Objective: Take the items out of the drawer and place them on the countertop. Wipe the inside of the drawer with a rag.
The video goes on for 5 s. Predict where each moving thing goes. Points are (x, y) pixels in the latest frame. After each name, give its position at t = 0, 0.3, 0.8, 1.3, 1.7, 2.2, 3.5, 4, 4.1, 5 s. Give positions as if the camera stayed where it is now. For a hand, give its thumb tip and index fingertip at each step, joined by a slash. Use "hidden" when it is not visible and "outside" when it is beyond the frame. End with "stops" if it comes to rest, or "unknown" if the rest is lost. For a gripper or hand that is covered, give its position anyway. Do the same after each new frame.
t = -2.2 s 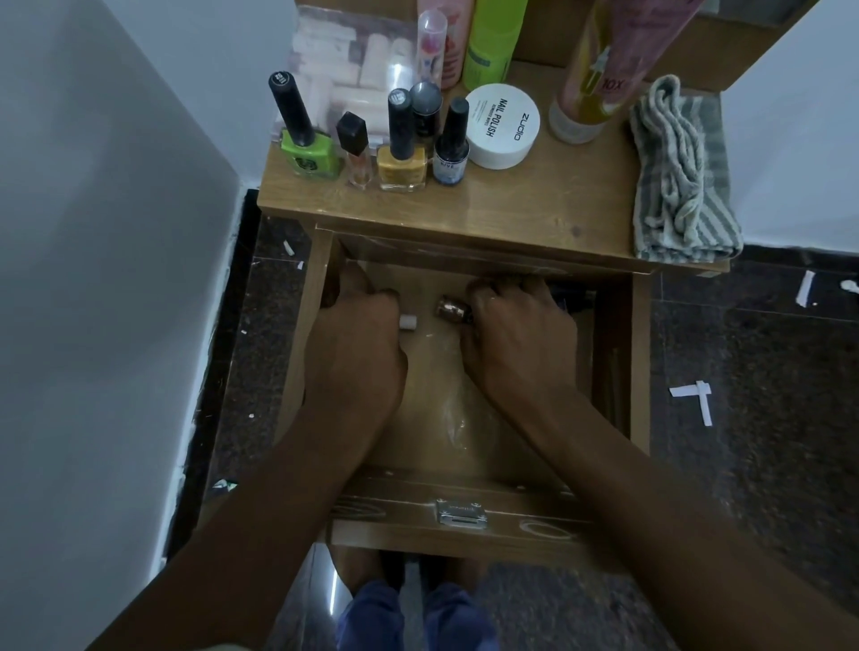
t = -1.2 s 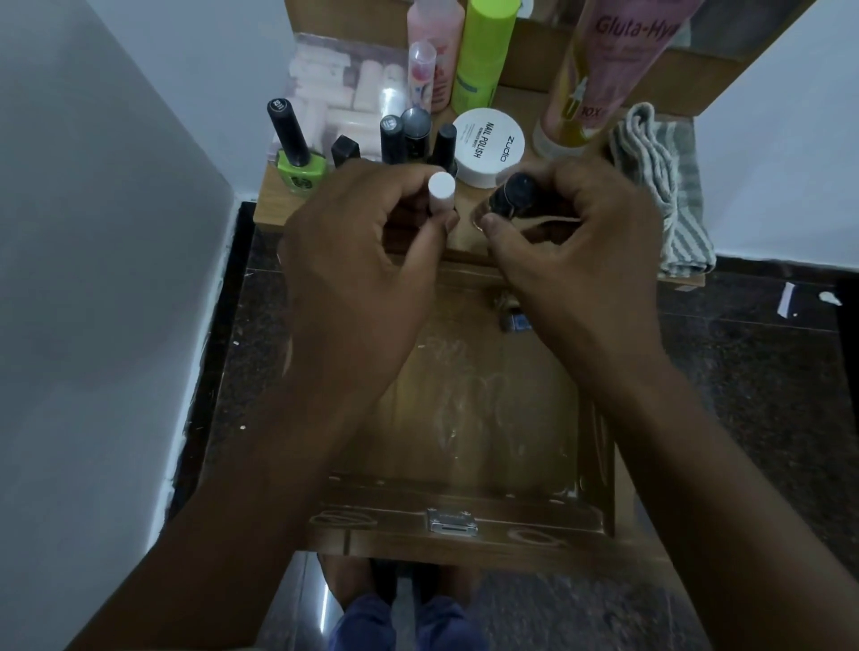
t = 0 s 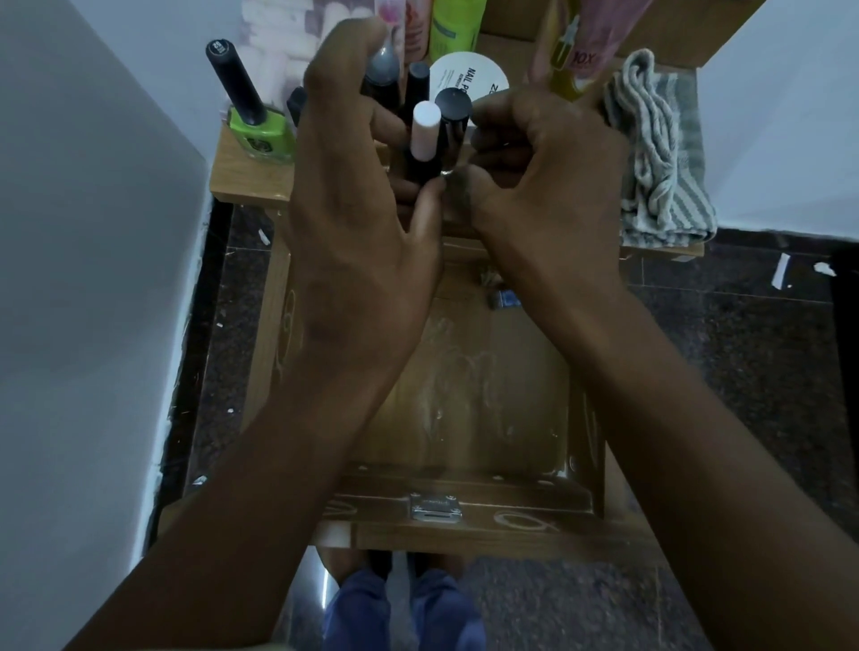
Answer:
copper nail polish with shiny dark cap: (452, 126) (448, 143) stops
beige nail polish with black cap: (493, 279) (493, 279) (493, 295) (493, 307) (493, 315) (316, 195) (287, 146) (269, 150) stops
blue nail polish with grey cap: (507, 299) (507, 299) (507, 299) (510, 329) (512, 352) (412, 213) (342, 145) (321, 157) stops
striped grey and white rag: (662, 154) (662, 154) (662, 154) (662, 154) (662, 154) (662, 154) (662, 154) (662, 154) (662, 154) (637, 241)
left hand: (432, 170)/(361, 68) (468, 257)/(457, 241) (483, 323)/(515, 280) (481, 333)/(485, 328) (464, 332)/(466, 311) (294, 242)/(275, 205) (275, 193)/(236, 166) (379, 267)/(368, 254) (449, 282)/(439, 256) (544, 346)/(534, 251)
right hand: (478, 162)/(475, 116) (543, 259)/(539, 238) (536, 334)/(530, 307) (519, 338)/(519, 338) (506, 358)/(519, 349) (393, 225)/(407, 204) (322, 190)/(362, 165) (467, 161)/(470, 143) (535, 153)/(548, 112) (641, 277)/(637, 230)

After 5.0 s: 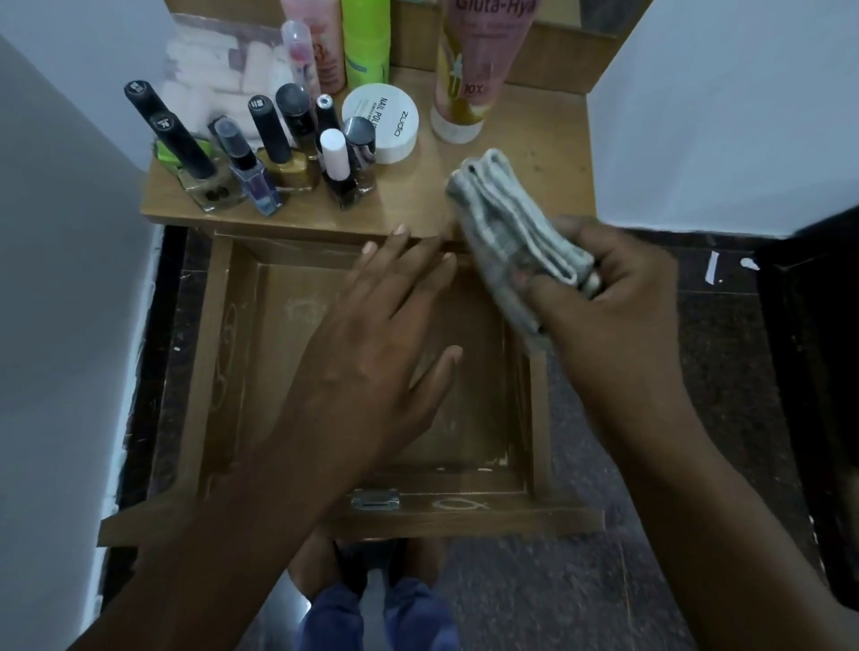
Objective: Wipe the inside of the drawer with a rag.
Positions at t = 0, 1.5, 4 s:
striped grey and white rag: (517, 242) (336, 319) (398, 310)
left hand: (455, 340)/(442, 257) (285, 392)/(224, 302) (236, 365)/(200, 292)
right hand: (528, 273)/(518, 233) (349, 326)/(342, 316) (418, 340)/(418, 321)

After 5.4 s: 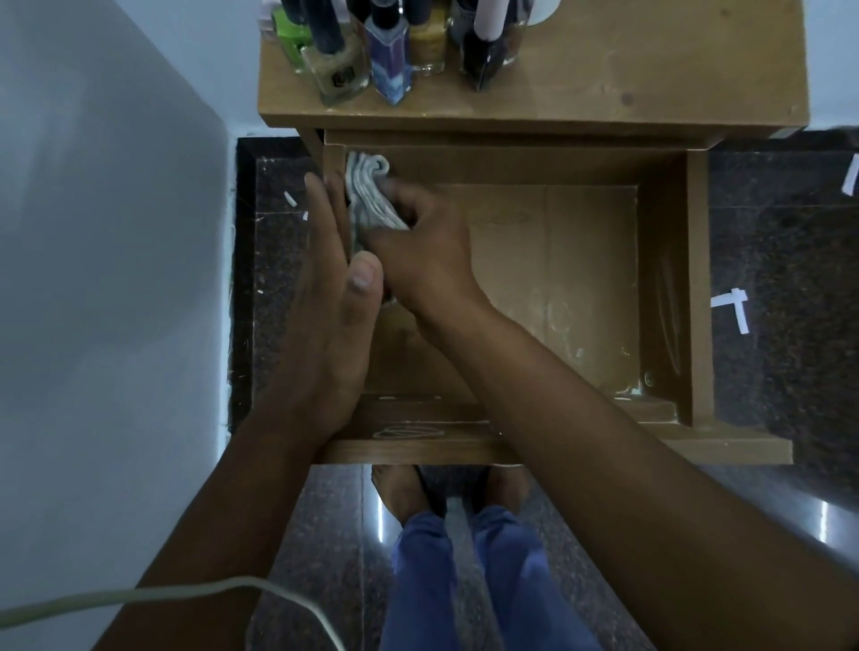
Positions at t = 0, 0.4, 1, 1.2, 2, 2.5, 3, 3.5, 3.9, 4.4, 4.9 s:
striped grey and white rag: (372, 204) (411, 362) (413, 309) (424, 364) (515, 358) (497, 300) (595, 264) (603, 376) (614, 271) (634, 324) (630, 373)
left hand: (370, 244)/(315, 173) (395, 266)/(338, 193) (373, 261)/(328, 186) (379, 261)/(336, 185) (450, 343)/(381, 221) (520, 363)/(471, 292) (498, 365)/(482, 244) (503, 371)/(483, 242) (513, 364)/(500, 229) (523, 367)/(533, 230) (513, 343)/(525, 233)
right hand: (368, 229)/(363, 200) (413, 356)/(392, 324) (415, 310)/(405, 288) (442, 374)/(424, 357) (532, 367)/(519, 355) (530, 328)/(495, 298) (596, 241)/(601, 239) (596, 397)/(590, 373) (609, 298)/(599, 250) (640, 315)/(616, 284) (627, 381)/(621, 361)

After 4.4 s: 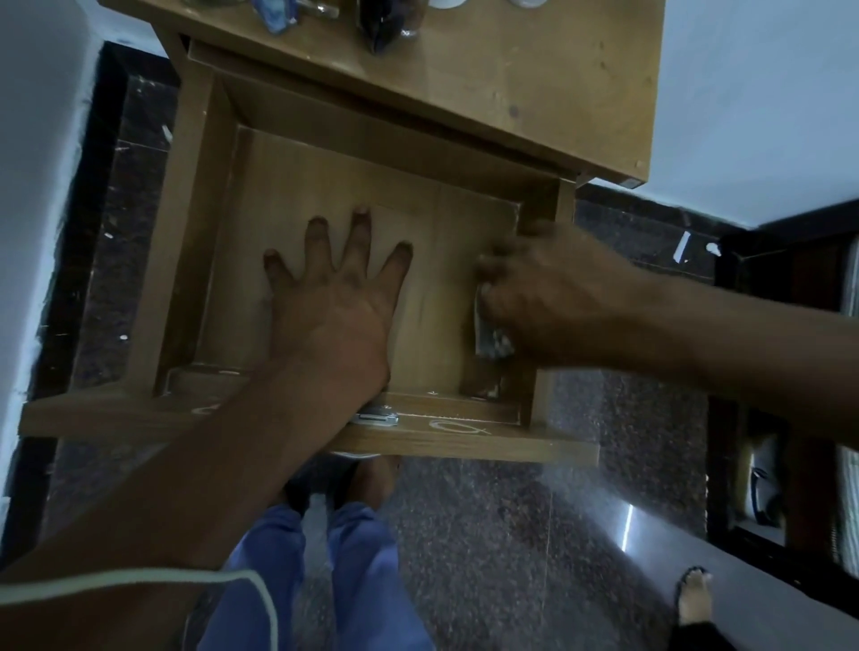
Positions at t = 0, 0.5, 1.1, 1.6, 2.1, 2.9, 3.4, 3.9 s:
striped grey and white rag: (491, 329) (479, 374) (241, 369) (341, 376) (415, 315) (363, 375) (235, 386) (151, 389)
left hand: (385, 358)/(412, 219) (378, 332)/(404, 221) (329, 248)/(379, 220) (313, 226)/(372, 221) (315, 234)/(356, 205) unknown
right hand: (497, 322)/(483, 290) (473, 381)/(473, 362) (254, 354)/(246, 356) (346, 361)/(333, 353) (434, 324)/(415, 306) (393, 375)/(371, 368) (267, 373)/(209, 376) (236, 341)/(174, 338)

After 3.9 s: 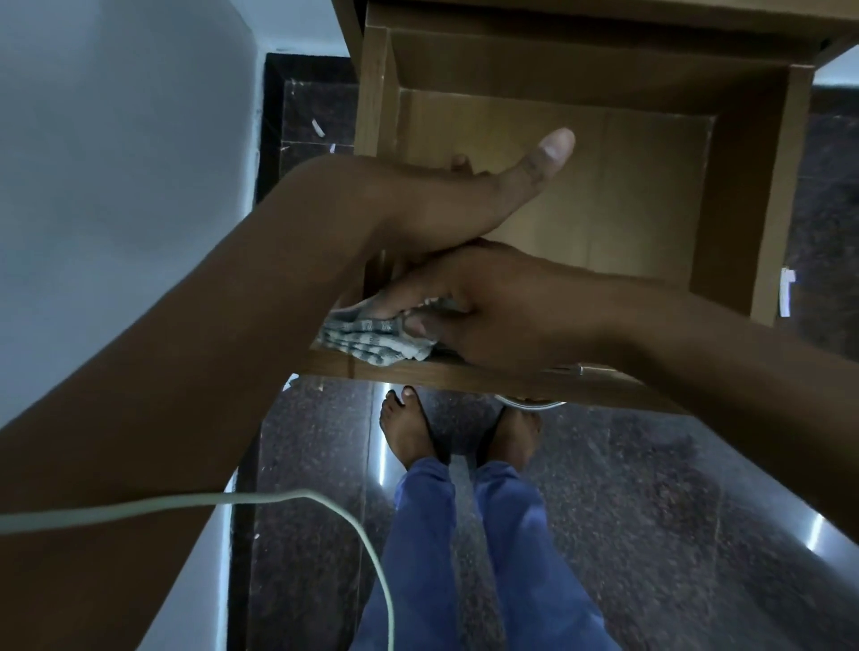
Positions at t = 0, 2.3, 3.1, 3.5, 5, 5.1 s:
striped grey and white rag: (376, 333) (612, 363) (611, 206) hidden outside outside
right hand: (440, 289)/(389, 289) (650, 370)/(622, 364) (617, 243)/(615, 201) (435, 222)/(437, 199) outside outside

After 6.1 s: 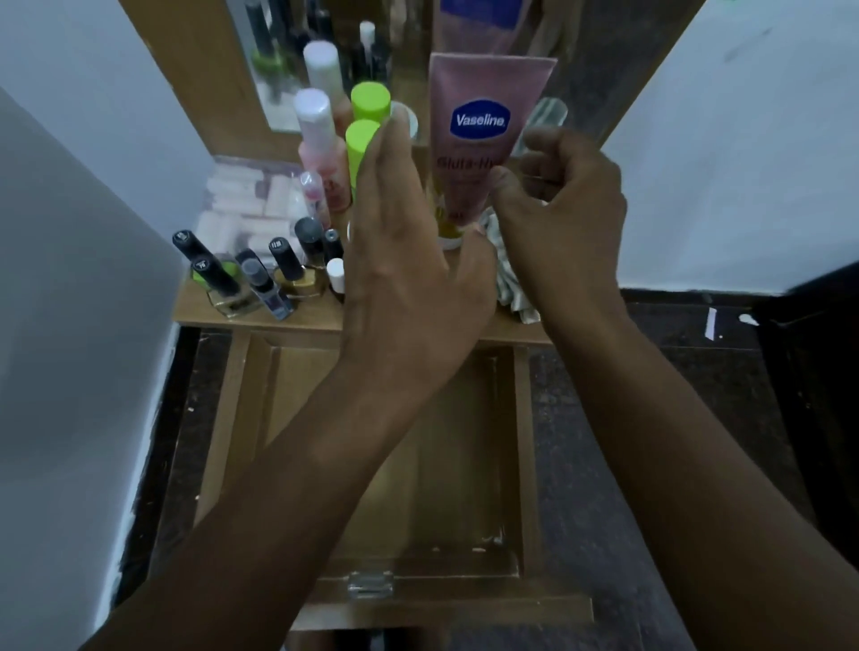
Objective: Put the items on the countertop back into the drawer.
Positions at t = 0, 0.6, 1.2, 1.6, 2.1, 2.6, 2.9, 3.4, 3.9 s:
pink Vaseline lotion tube: (476, 154) (560, 142) (473, 424) (472, 441) (467, 437) (447, 454) stops
round white nail polish remover tub: (389, 216) (389, 216) (389, 216) (389, 216) (389, 216) (389, 216) (401, 215) (424, 211) (438, 352)
left hand: (466, 226)/(389, 118) (507, 203)/(468, 95) (459, 431)/(442, 363) (460, 449)/(462, 418) (453, 447)/(463, 438) (410, 275)/(423, 226) (386, 239)/(390, 226) (394, 249)/(393, 241) (406, 356)/(407, 307)
right hand: (499, 159)/(522, 128) (580, 169)/(564, 159) (488, 415)/(494, 398) (464, 453)/(491, 384) (455, 467)/(460, 429) (427, 231)/(428, 205) (397, 225)/(403, 199) (391, 222)/(409, 211) (419, 391)/(446, 340)

